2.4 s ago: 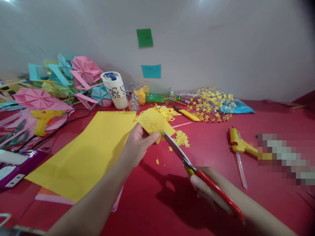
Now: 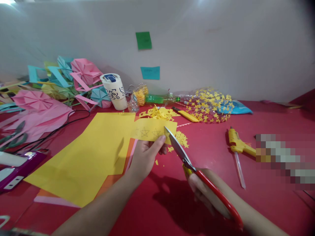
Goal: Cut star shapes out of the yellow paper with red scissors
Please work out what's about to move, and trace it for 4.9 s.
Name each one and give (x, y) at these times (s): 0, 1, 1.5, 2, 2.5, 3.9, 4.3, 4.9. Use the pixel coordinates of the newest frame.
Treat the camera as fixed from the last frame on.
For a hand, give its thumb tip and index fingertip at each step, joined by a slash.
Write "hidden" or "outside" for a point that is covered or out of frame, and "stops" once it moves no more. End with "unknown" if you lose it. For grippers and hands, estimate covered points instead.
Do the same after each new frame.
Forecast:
red-handled scissors: (193, 170) (193, 171) (194, 173) (197, 176) (196, 176) (193, 171) (195, 172) (195, 177)
yellow paper strip with drawn stars: (154, 130) (160, 127) (161, 126) (164, 134) (163, 139) (163, 128) (164, 129) (166, 142)
left hand: (164, 136)/(166, 148) (156, 133)/(153, 117) (154, 139)/(162, 126) (151, 147)/(163, 135) (150, 150)/(164, 140) (162, 140)/(162, 121) (161, 142)/(164, 123) (154, 153)/(166, 137)
right hand: (187, 172)/(197, 191) (186, 176)/(200, 191) (192, 184)/(206, 193) (195, 185)/(210, 194) (193, 191)/(210, 195) (191, 179)/(201, 193) (192, 182)/(204, 196) (193, 191)/(208, 196)

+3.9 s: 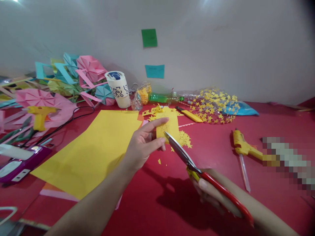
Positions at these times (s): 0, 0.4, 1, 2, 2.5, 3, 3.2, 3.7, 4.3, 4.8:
red-handled scissors: (197, 171) (199, 172) (199, 178) (198, 178) (200, 174) (199, 171) (198, 172) (199, 171) (201, 174) (198, 174)
yellow paper strip with drawn stars: (168, 127) (169, 128) (171, 141) (171, 140) (170, 132) (170, 126) (171, 126) (169, 125) (168, 133) (169, 130)
left hand: (167, 139)/(167, 120) (166, 141)/(169, 122) (158, 152)/(171, 136) (158, 152)/(171, 136) (163, 140)/(170, 125) (167, 137)/(165, 115) (167, 137)/(164, 115) (167, 137)/(166, 117) (160, 143)/(169, 126) (162, 138)/(167, 125)
right hand: (195, 180)/(205, 194) (197, 182)/(208, 197) (198, 192)/(212, 198) (195, 192)/(209, 200) (197, 190)/(206, 197) (197, 181)/(200, 197) (195, 178)/(199, 197) (189, 178)/(205, 196) (197, 182)/(212, 197) (193, 182)/(207, 196)

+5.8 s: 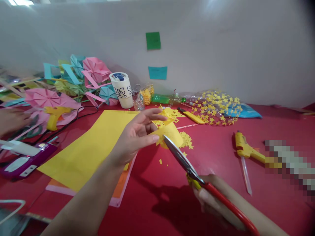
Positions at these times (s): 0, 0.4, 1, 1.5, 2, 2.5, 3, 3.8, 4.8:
yellow paper strip with drawn stars: (171, 134) (183, 129) (178, 139) (179, 138) (179, 141) (178, 143) (175, 139) (179, 138) (177, 136)
left hand: (159, 136)/(160, 115) (168, 136)/(167, 144) (163, 136)/(161, 145) (164, 136)/(161, 145) (163, 138)/(160, 146) (162, 138)/(157, 147) (162, 137)/(159, 147) (165, 139)/(165, 151) (168, 137)/(167, 149)
right hand: (196, 189)/(209, 202) (193, 185)/(206, 195) (198, 188)/(207, 201) (198, 188)/(209, 200) (198, 186)/(211, 200) (196, 186)/(210, 198) (200, 185)/(212, 198) (200, 185)/(209, 200) (195, 181)/(198, 201)

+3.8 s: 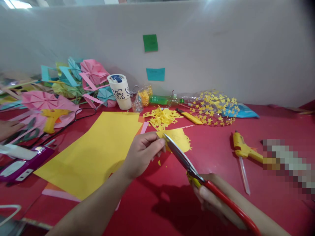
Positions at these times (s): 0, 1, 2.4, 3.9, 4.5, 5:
red-handled scissors: (200, 179) (196, 179) (197, 178) (174, 137) (192, 139) (192, 133)
yellow paper strip with drawn stars: (177, 140) (175, 137) (175, 140) (151, 162) (131, 136) (137, 154)
left hand: (163, 140)/(163, 153) (165, 138)/(165, 151) (168, 142)/(170, 153) (139, 170)/(137, 180) (107, 136)/(105, 137) (129, 140)/(119, 150)
right hand: (198, 186)/(208, 201) (193, 182)/(197, 202) (192, 183)/(197, 207) (173, 142)/(172, 139) (185, 138)/(179, 142) (179, 135)/(175, 132)

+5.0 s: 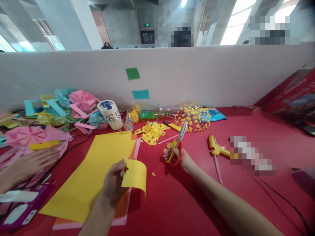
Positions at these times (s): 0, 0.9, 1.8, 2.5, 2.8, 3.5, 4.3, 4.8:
red-handled scissors: (178, 144) (185, 151) (178, 156) (181, 154) (187, 152) (183, 154) (176, 167) (174, 168)
yellow paper strip with drawn stars: (135, 175) (180, 190) (182, 193) stops
small yellow paper star cutout: hidden hidden (174, 164) (175, 159) (177, 156) (174, 157) (151, 143) (152, 146)
left hand: (128, 165)/(121, 175) (155, 170)/(151, 171) (173, 170)/(173, 172) (174, 161)/(171, 165) (176, 155)/(174, 161) (173, 157)/(171, 164) (151, 146)/(149, 149) (153, 148)/(153, 153)
right hand: (168, 147)/(165, 145) (180, 158)/(183, 161) (172, 162)/(178, 166) (173, 158)/(179, 161) (177, 155)/(182, 160) (175, 154)/(178, 162) (170, 175)/(180, 173) (169, 173)/(177, 179)

